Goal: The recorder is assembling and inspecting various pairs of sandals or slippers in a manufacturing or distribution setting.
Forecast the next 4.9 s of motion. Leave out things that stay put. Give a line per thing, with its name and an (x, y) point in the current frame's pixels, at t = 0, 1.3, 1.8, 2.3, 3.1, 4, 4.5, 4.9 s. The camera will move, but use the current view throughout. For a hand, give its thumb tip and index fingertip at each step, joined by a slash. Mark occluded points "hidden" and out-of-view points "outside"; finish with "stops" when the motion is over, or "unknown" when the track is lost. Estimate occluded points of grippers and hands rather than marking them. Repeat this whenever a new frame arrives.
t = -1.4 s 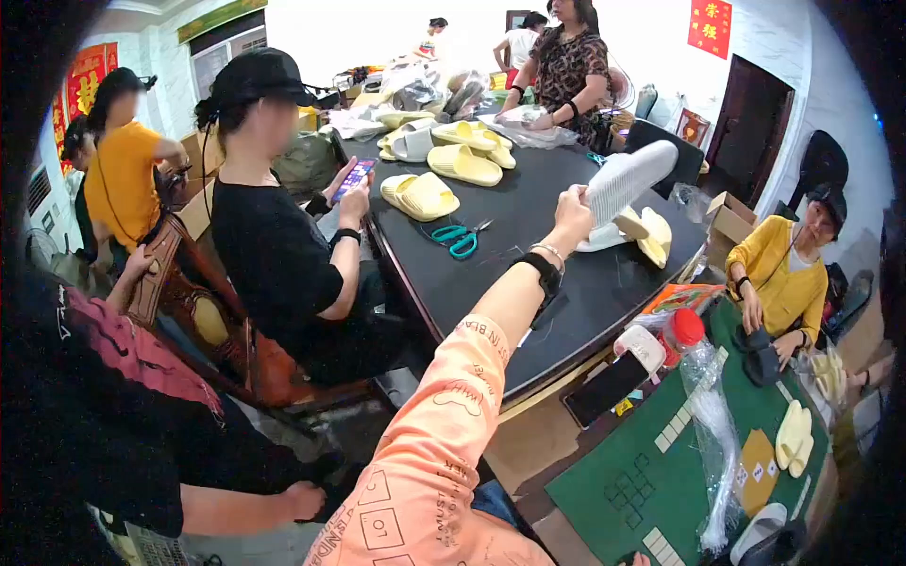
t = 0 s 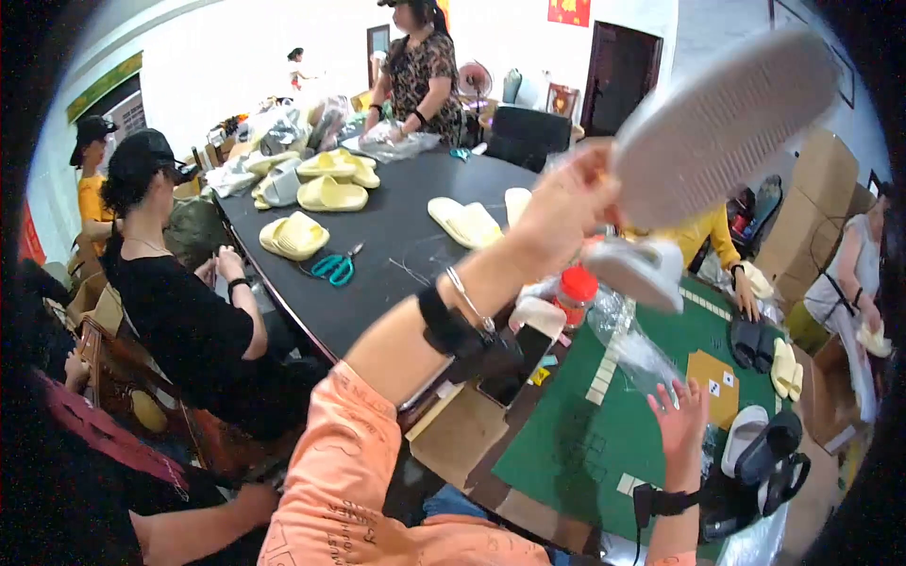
white slide slipper: (722, 127) (612, 430) (569, 433) (574, 433) (577, 430) (589, 430) (579, 428) (579, 428)
white slide slipper: (637, 272) (662, 455) (624, 455) (624, 448) (629, 446) stops
left hand: (618, 176)/(629, 169) (595, 354)/(608, 355) (572, 428)/(586, 419) (604, 459)/(602, 422) (601, 451)/(604, 421) (608, 465)/(609, 449) (669, 468)/(701, 441) (671, 467)/(684, 455)
right hand: (701, 388)/(688, 376) (664, 496)/(668, 488) (622, 503)/(632, 499) (609, 497)/(625, 490) (634, 460)/(638, 454) (701, 484)/(706, 479) (705, 473)/(706, 471) (717, 472)/(716, 472)

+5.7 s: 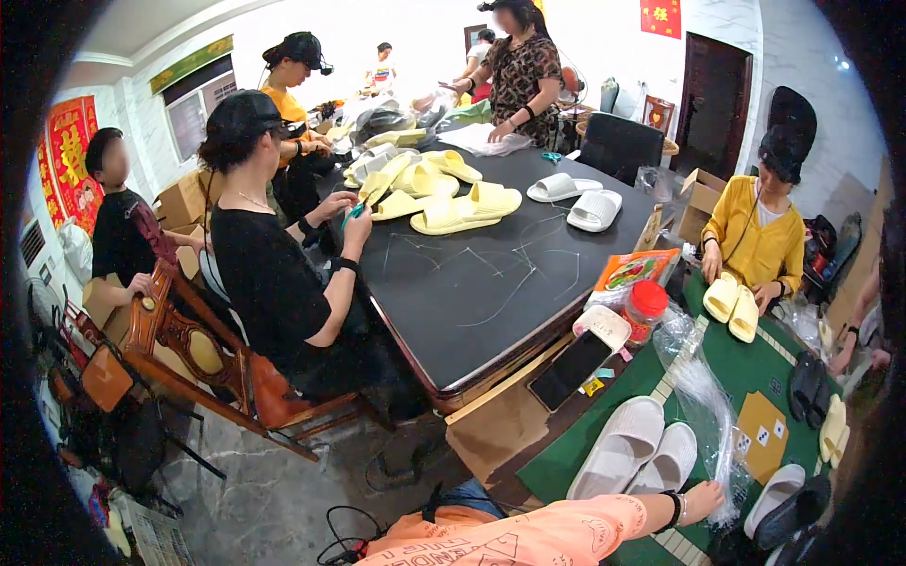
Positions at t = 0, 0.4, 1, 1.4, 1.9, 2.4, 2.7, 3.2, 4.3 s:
thin clear plastic tie: hidden hidden (708, 507) (661, 501) (641, 471) (635, 479) (635, 469) (631, 470) (625, 482)
left hand: (706, 510)/(714, 499) (696, 502)/(708, 492) (710, 496)/(713, 499) (675, 486)/(671, 486) (637, 439)/(627, 457) (625, 449)/(620, 459) (627, 433)/(622, 452) (626, 440)/(616, 455) (616, 480)/(616, 478)

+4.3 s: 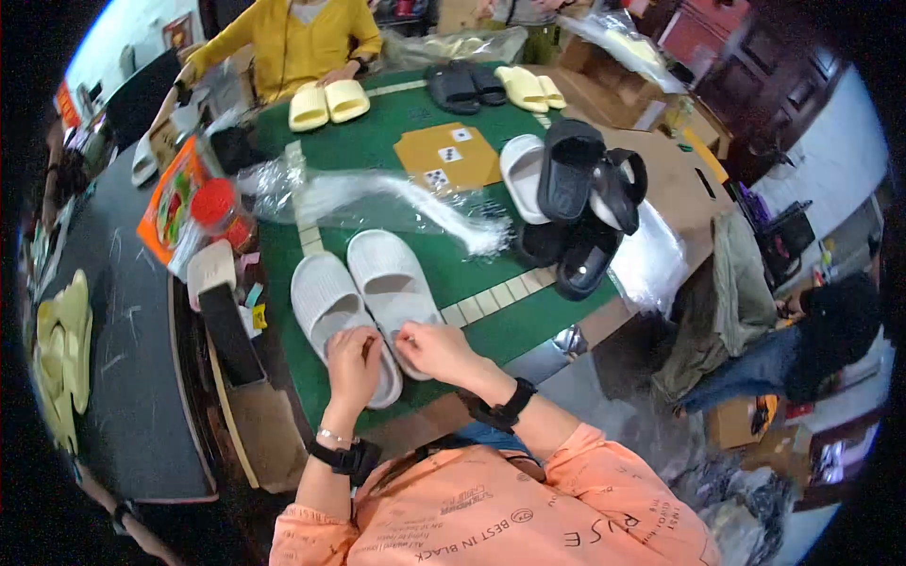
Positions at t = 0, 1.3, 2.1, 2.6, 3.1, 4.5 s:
thin clear plastic tie: (386, 333) (372, 309) (367, 291) (369, 282) (372, 291) (363, 285)
left hand: (379, 342)/(376, 340) (357, 305)/(365, 299) (337, 273)/(337, 275) (360, 256)/(358, 264) (333, 252)/(330, 256) (358, 251)/(350, 262)
right hand: (400, 341)/(405, 339) (382, 319)/(390, 301) (404, 315)/(404, 316) (359, 303)/(357, 310) (410, 319)/(415, 331) (356, 302)/(366, 309)

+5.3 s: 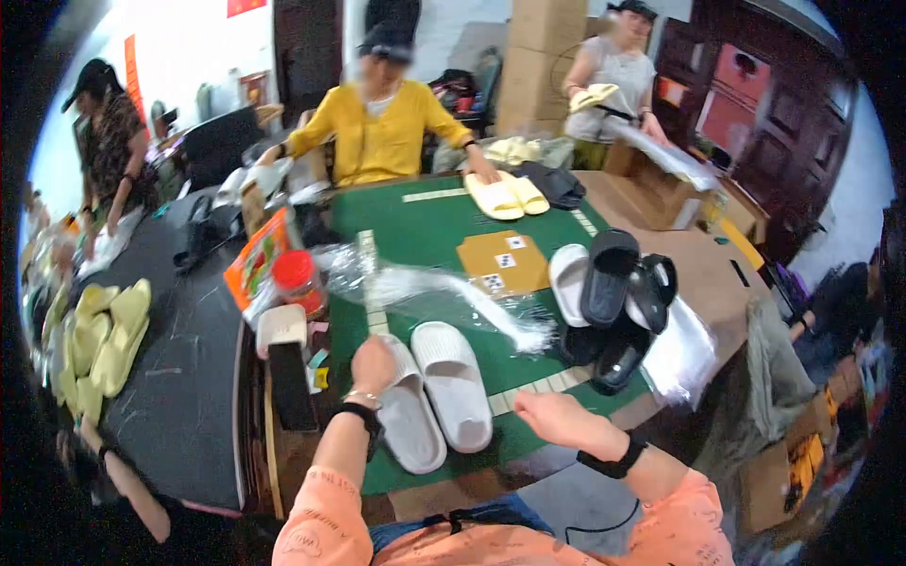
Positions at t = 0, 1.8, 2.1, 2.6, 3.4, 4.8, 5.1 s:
thin clear plastic tie: (453, 379) (449, 359) (456, 355) (446, 347) (411, 326) (428, 325) (423, 318)
left hand: (383, 345)/(382, 348) (438, 330)/(435, 335) (446, 335)/(442, 340) (441, 326)/(437, 331) (397, 308)/(406, 312) (417, 323)/(416, 325) (416, 323)/(417, 324)
right hand: (524, 412)/(527, 411) (465, 399)/(467, 391) (468, 397)/(468, 387) (448, 385)/(453, 386) (417, 329)/(416, 334) (434, 317)/(432, 318) (431, 324)/(427, 318)

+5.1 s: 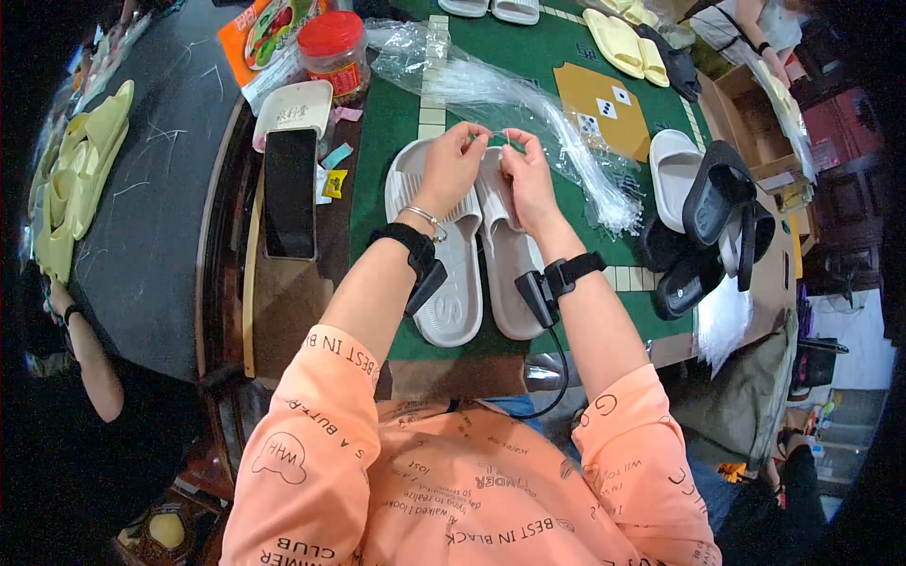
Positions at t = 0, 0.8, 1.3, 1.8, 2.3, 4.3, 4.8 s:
white slide slipper: (437, 245) (437, 245) (437, 245) (437, 245) (482, 151) (731, 165) (731, 165)
white slide slipper: (512, 245) (512, 245) (512, 245) (512, 245) (581, 186) (803, 273) (803, 273)
thin clear plastic tie: (497, 134) (505, 150) (490, 138) (465, 134) hidden hidden hidden
yellow slide slipper: (96, 163) (96, 163) (96, 163) hidden hidden (96, 194) hidden
left hand: (485, 138)/(485, 139) (492, 138)/(489, 138) (457, 98)/(458, 105) unknown
right hand: (505, 145)/(501, 137) (517, 145)/(513, 149) (530, 177)/(534, 160) (465, 264)/(470, 233) (525, 219)/(533, 186) (712, 262)/(709, 257) (592, 188)/(586, 167)

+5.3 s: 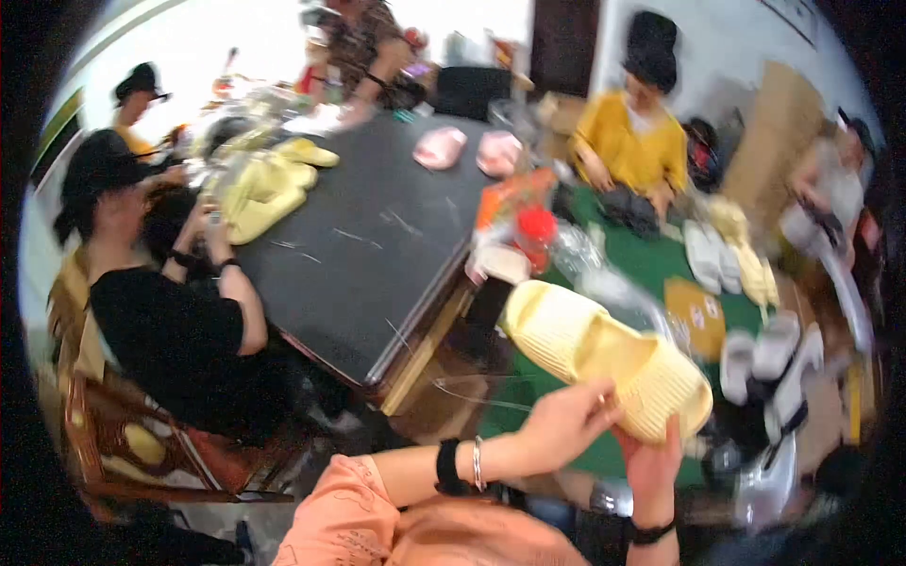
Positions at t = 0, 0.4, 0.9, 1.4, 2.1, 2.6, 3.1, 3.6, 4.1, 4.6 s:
yellow slide slipper: (566, 333) (637, 374) (594, 401) (566, 389) (580, 424) stops
yellow slide slipper: (648, 382) (691, 419) (659, 440) (673, 479) (631, 435) stops
thin clear plastic tie: (474, 392) (537, 421) hidden hidden (620, 369) (627, 427) (591, 394) (591, 403) (633, 412) (620, 423)
left hand: (615, 410)/(607, 398) (482, 487)/(479, 486) (557, 405)/(558, 419) (523, 336)/(520, 353) (616, 357)/(623, 364) (635, 391)/(637, 411) (605, 363)/(597, 368) (610, 372)/(603, 375) (622, 344)/(617, 345) (633, 376)/(628, 375)
right hand: (677, 414)/(650, 388) (723, 450)/(710, 422) (686, 466)/(668, 446) (725, 489)/(720, 470) (627, 383)/(628, 373) (629, 453)/(614, 454) (585, 415)/(577, 415) (589, 431)/(580, 431) (651, 483)/(651, 482) (605, 472)/(608, 475)

